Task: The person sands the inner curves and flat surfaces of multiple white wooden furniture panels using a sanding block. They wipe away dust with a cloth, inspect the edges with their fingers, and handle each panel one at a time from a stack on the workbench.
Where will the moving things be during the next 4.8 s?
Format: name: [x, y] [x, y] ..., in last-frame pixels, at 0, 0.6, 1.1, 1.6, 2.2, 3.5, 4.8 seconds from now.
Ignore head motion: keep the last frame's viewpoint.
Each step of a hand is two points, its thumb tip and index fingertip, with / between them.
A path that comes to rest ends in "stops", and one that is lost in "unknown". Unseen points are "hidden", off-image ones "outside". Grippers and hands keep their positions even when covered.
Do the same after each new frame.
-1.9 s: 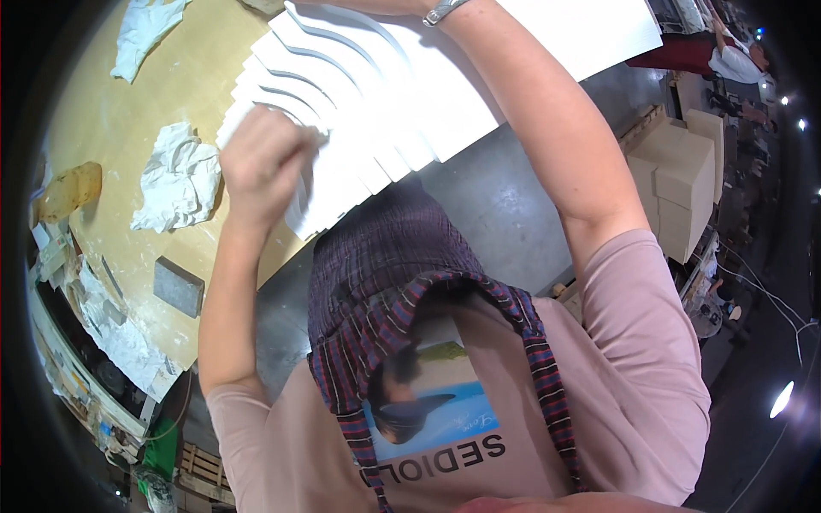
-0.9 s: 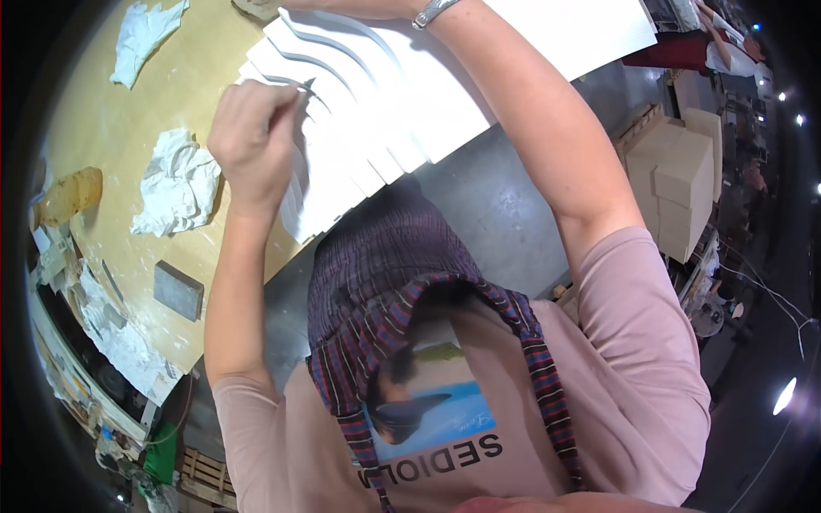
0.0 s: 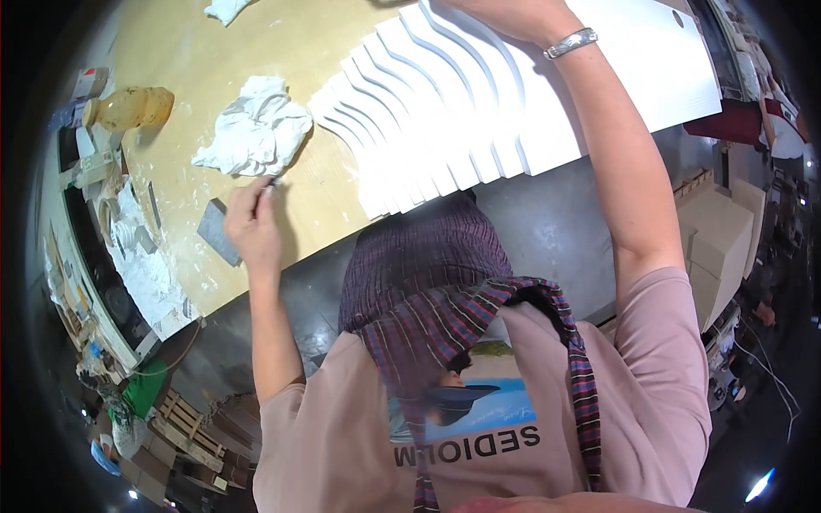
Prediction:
large crumpled white cloth: [254, 130] [291, 76] [340, 163] [390, 94] [387, 227] [368, 78] [388, 120]
thin dark metal blade: [273, 181] [203, 186] stops
left hand: [266, 187]/[266, 175] [284, 98]/[292, 69] [292, 166]/[319, 147] [354, 120]/[388, 96] [354, 187]/[384, 178] [402, 71]/[377, 31] [422, 115]/[401, 105]
right hand: outside outside outside outside outside [431, 188]/[448, 215] [537, 211]/[545, 210]

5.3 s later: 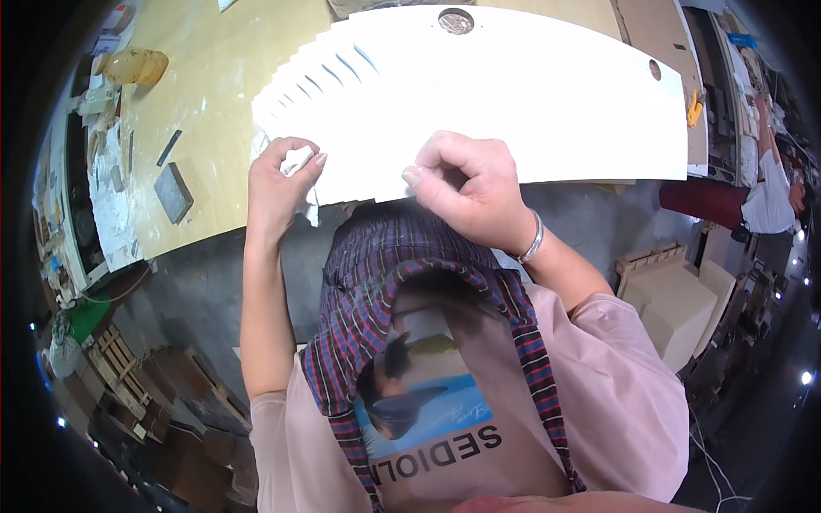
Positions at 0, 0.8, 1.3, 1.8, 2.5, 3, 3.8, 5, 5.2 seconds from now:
large crumpled white cloth: [298, 167] [280, 209] [222, 177] stops
light gray sanding block: [115, 177] [115, 177] [115, 177] [119, 177] [126, 175] [119, 165] [108, 162] stops
left hand: [319, 156]/[314, 153] [291, 196]/[288, 195] [136, 184]/[134, 182] [126, 188]/[126, 187] [109, 182]/[106, 184] [100, 176]/[101, 176] [105, 192]/[107, 192] [113, 181]/[114, 180] [114, 180]/[115, 178]
right hand: [408, 176]/[419, 182] [409, 176]/[424, 183] [368, 192]/[374, 204] [156, 218]/[167, 222] [130, 169]/[133, 175] [122, 158]/[125, 165] [112, 153]/[113, 159] stops

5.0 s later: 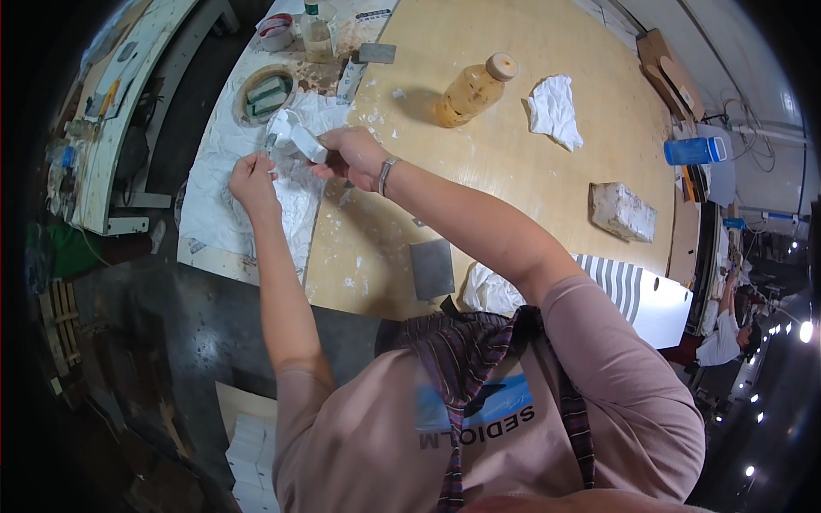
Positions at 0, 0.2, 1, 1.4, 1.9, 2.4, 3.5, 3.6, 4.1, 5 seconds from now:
light gray sanding block: [308, 144] [312, 148] [358, 265] [483, 316] [585, 337] [561, 362] [594, 339] [598, 334] [637, 274] [644, 297]
small metal putty blade: [271, 142] [271, 141] [264, 195] hidden hidden hidden hidden hidden hidden hidden
left hand: [264, 156]/[264, 155] [267, 156]/[266, 154] [370, 262]/[365, 242] [467, 316]/[460, 286] [570, 333]/[568, 314] [557, 352]/[553, 340] [575, 335]/[571, 314] [579, 324]/[576, 305] [619, 268]/[620, 253] [620, 299]/[622, 286]
right hand: [320, 142]/[310, 148] [329, 144]/[315, 148] [410, 229]/[397, 246] [618, 252]/[600, 251] [639, 253]/[635, 239] [631, 228]/[629, 217] [629, 258]/[628, 251] [631, 261]/[628, 257] [637, 259]/[629, 259] [639, 260]/[630, 264]

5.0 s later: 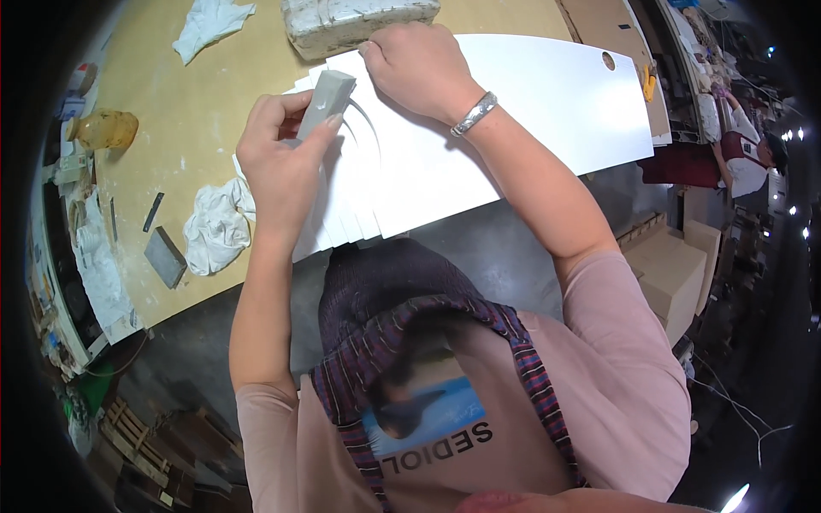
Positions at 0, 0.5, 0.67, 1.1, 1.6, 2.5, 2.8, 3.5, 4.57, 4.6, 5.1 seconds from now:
light gray sanding block: [326, 105] [352, 197] [340, 181] [347, 224] [294, 104] [322, 197] [327, 236] [271, 93] [316, 253] [315, 253] [251, 139]
left hand: [335, 136]/[322, 115] [349, 214]/[341, 183] [339, 210]/[330, 179] [349, 253]/[336, 228] [296, 119]/[280, 102] [319, 207]/[312, 180] [324, 247]/[318, 218] [277, 111]/[261, 97] [305, 248]/[303, 217] [303, 258]/[302, 224] [253, 160]/[242, 142]

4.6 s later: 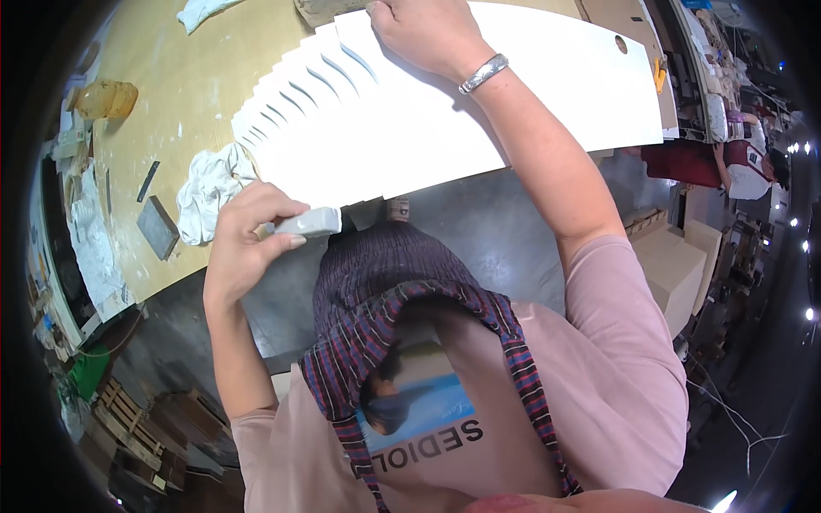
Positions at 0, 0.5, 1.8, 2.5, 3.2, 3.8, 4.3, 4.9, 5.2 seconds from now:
light gray sanding block: [308, 223] [245, 107] [262, 113] [257, 67] [303, 156] [280, 176] [286, 185] [265, 175] [260, 154]
left hand: [295, 229]/[295, 193] [246, 128]/[235, 111] [271, 133]/[260, 116] [252, 78]/[247, 59] [291, 171]/[287, 147] [274, 191]/[267, 169] [277, 204]/[271, 180] [267, 195]/[255, 175] [264, 171]/[250, 152]
right hand: [379, 4]/[392, 21] [379, 3]/[393, 22] [374, 5]/[391, 23] [378, 6]/[395, 24] [380, 5]/[395, 23] [374, 7]/[389, 24] [373, 7]/[389, 26] [364, 18]/[379, 36] [359, 26]/[378, 43]

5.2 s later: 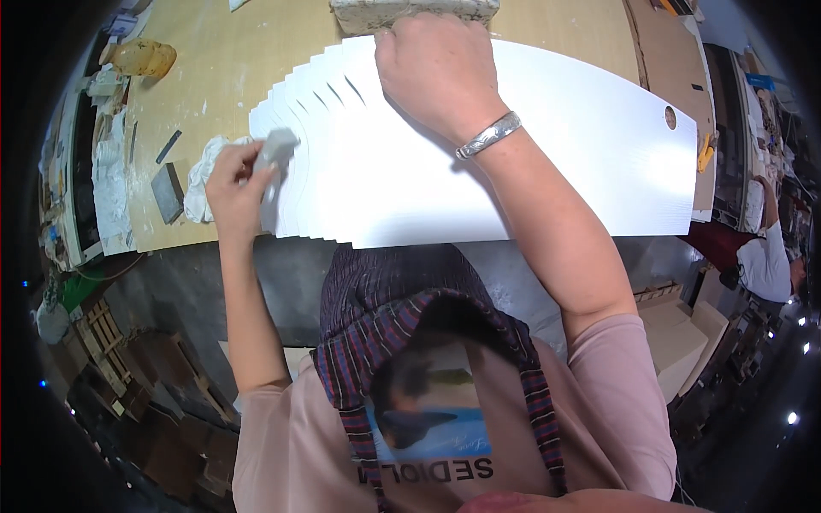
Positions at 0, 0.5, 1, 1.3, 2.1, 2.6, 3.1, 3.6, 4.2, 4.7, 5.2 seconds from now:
large crumpled white cloth: [204, 177] [204, 177] [204, 177] [204, 177] [204, 177] [207, 178] [174, 187] stops
light gray sanding block: [273, 151] [247, 100] [250, 99] [269, 104] [274, 204] [239, 168] [259, 110] [283, 171] [278, 170] [256, 96] [270, 181]
left hand: [273, 169]/[265, 147] [252, 113]/[243, 98] [256, 117]/[248, 100] [266, 118]/[263, 97] [268, 210]/[266, 183] [237, 183]/[239, 169] [255, 122]/[251, 104] [265, 186]/[268, 160] [266, 173]/[267, 146] [259, 113]/[255, 95] [263, 201]/[268, 175]
right hand: [388, 45]/[407, 67] [392, 42]/[414, 66] [398, 38]/[421, 64] [398, 39]/[421, 70] [404, 30]/[423, 50] stops

